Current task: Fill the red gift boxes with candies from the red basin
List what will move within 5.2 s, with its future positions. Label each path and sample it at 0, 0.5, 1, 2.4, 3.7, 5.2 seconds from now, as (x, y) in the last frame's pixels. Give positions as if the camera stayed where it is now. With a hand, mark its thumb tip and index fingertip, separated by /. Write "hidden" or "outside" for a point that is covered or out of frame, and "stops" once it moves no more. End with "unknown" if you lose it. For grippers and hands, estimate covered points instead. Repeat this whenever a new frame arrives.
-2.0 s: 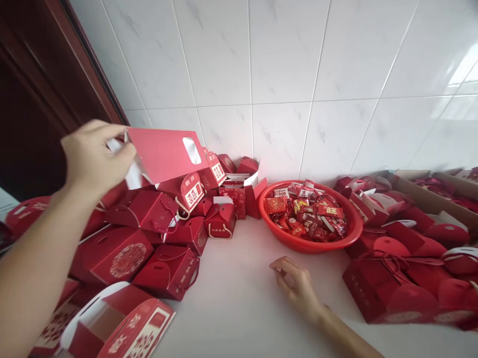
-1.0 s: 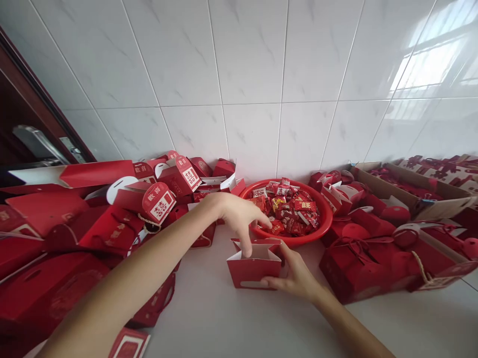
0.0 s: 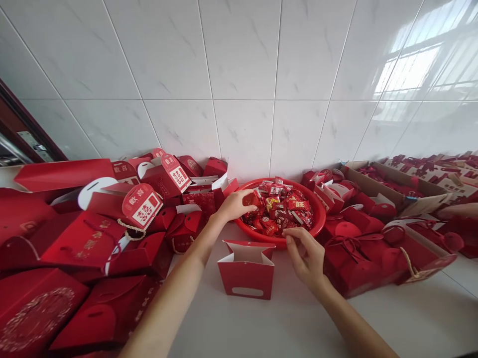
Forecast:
bunch of red candy packets: (251, 201) (256, 206) (284, 197) stops
left hand: (255, 208)/(255, 192) (254, 194)/(258, 190) (250, 215)/(254, 214) (262, 207)/(264, 198) (265, 231)/(270, 226) (268, 204)/(267, 194)
right hand: (289, 237)/(282, 236) (261, 199)/(263, 199) (292, 191)/(292, 193) (290, 190)/(292, 193) (293, 190)/(295, 194) (295, 190)/(296, 193)

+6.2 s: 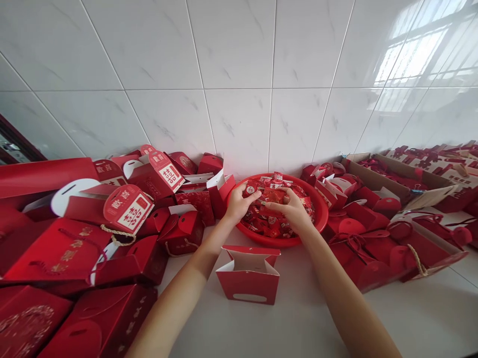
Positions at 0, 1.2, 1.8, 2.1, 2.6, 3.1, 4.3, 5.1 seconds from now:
small red and white wrapped candy: hidden hidden hidden hidden hidden hidden (254, 195) (231, 199)
left hand: (263, 192)/(259, 187) (255, 196)/(260, 190) (262, 196)/(260, 186) (266, 196)/(264, 186) (265, 206)/(267, 201) (259, 228)/(266, 215) (258, 196)/(255, 193) (231, 201)/(232, 202)
right hand: (266, 202)/(273, 190) (278, 199)/(280, 187) (276, 190)/(277, 190) (267, 194)/(271, 187) (280, 186)/(279, 188) (282, 185)/(282, 185) (284, 182)/(283, 185) (284, 183)/(277, 180)

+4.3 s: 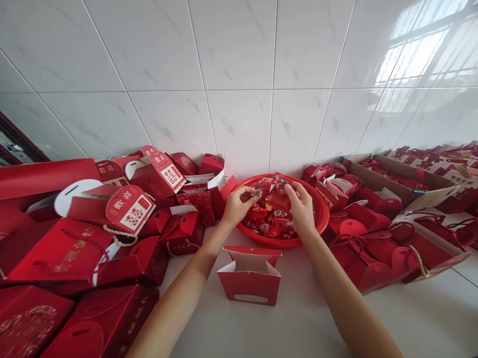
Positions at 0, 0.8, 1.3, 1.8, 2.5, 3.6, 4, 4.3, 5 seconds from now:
bunch of red candy packets: (279, 198) (272, 196) (259, 218) (266, 212) (262, 217) (274, 236) (270, 246) (273, 255) (279, 258)
small red and white wrapped candy: (255, 196) (232, 200) (229, 261) (240, 230) hidden hidden hidden hidden hidden
left hand: (259, 197)/(256, 193) (233, 202)/(234, 203) (226, 259)/(240, 267) (242, 225)/(247, 230) (238, 234)/(253, 240) (245, 261)/(256, 230) (243, 264)/(257, 226) stops
right hand: (286, 183)/(284, 185) (285, 183)/(278, 180) (266, 204)/(257, 203) (269, 201)/(265, 195) (260, 209)/(258, 205) (265, 239)/(261, 244) (255, 247)/(245, 243) (254, 251)/(254, 255) (256, 250)/(263, 259)

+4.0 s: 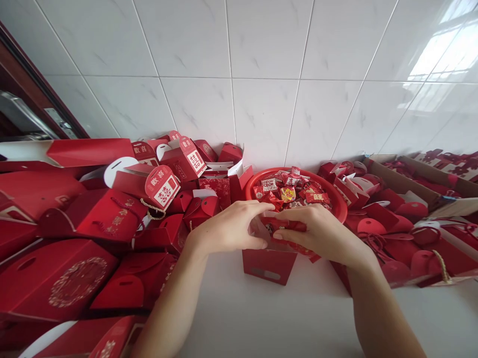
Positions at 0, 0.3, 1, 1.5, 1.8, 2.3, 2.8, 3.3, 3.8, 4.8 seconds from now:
red gift bag with window: (270, 256) (268, 257) (268, 256) (268, 255) (267, 255) (266, 257) (265, 258) (267, 255) (267, 249) (267, 228)
bunch of red candy packets: (291, 231) (293, 239) (301, 241) (299, 206) (278, 211) (277, 219) (271, 230) hidden hidden hidden
left hand: (264, 244)/(278, 212) (266, 246)/(277, 214) (265, 245)/(277, 214) (265, 244)/(273, 214) (266, 241)/(267, 223) (261, 240)/(272, 206) (262, 239)/(273, 205) (267, 234)/(272, 206) (267, 225)/(271, 205) (268, 192)/(264, 185)
right hand: (277, 230)/(267, 226) (275, 233)/(275, 237) (279, 232)/(284, 241) (304, 201)/(299, 189) (280, 212)/(278, 199) (277, 216)/(265, 209) (274, 229)/(262, 223) (270, 225)/(265, 236) (285, 213)/(283, 206) (289, 183)/(281, 187)

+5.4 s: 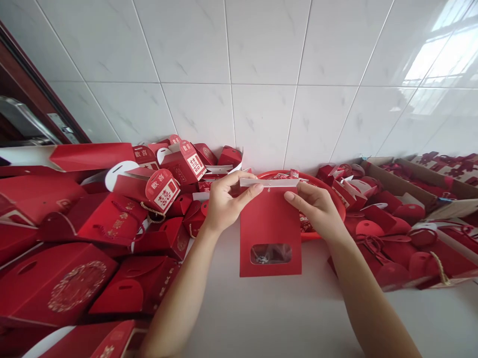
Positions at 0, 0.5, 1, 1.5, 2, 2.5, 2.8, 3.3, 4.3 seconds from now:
red gift bag with window: (270, 230) (273, 230) (275, 230) (275, 229) (277, 229) (279, 223) (278, 223) (277, 223) (302, 253)
left hand: (263, 184)/(258, 184) (265, 189)/(262, 185) (264, 194)/(262, 183) (261, 193)/(262, 192) (260, 202)/(264, 199) (258, 196)/(260, 185) (258, 195)/(263, 184) (258, 194)/(262, 185) (280, 214)/(282, 205)
right hand: (284, 192)/(297, 208) (285, 191)/(290, 203) (288, 190)/(302, 205) (296, 182)/(286, 195) (288, 188)/(295, 201) (295, 187)/(300, 198) (296, 187)/(300, 200) (293, 185)/(293, 195) (331, 218)/(318, 225)

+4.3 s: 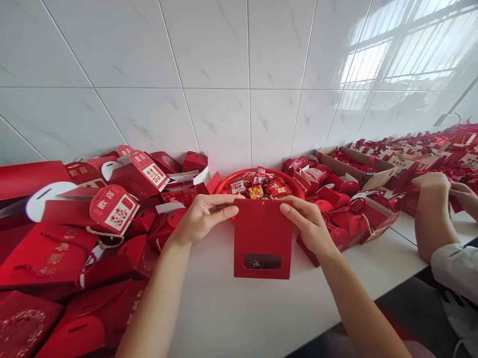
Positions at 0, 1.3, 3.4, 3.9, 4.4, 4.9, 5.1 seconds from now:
red gift bag with window: (263, 238) (280, 252) hidden (412, 254) hidden hidden hidden
red double-happiness gift box with rope handle: (96, 212) (96, 212) (96, 212) (96, 212) (96, 212) (96, 209) (103, 205)
left hand: (241, 208)/(244, 201) (259, 233)/(267, 230) (242, 211)/(244, 207) (242, 213)/(244, 209) (208, 192)/(213, 190) (103, 192)/(97, 185) (113, 195)/(114, 190)
right hand: (280, 203)/(273, 212) (290, 242)/(286, 241) unknown

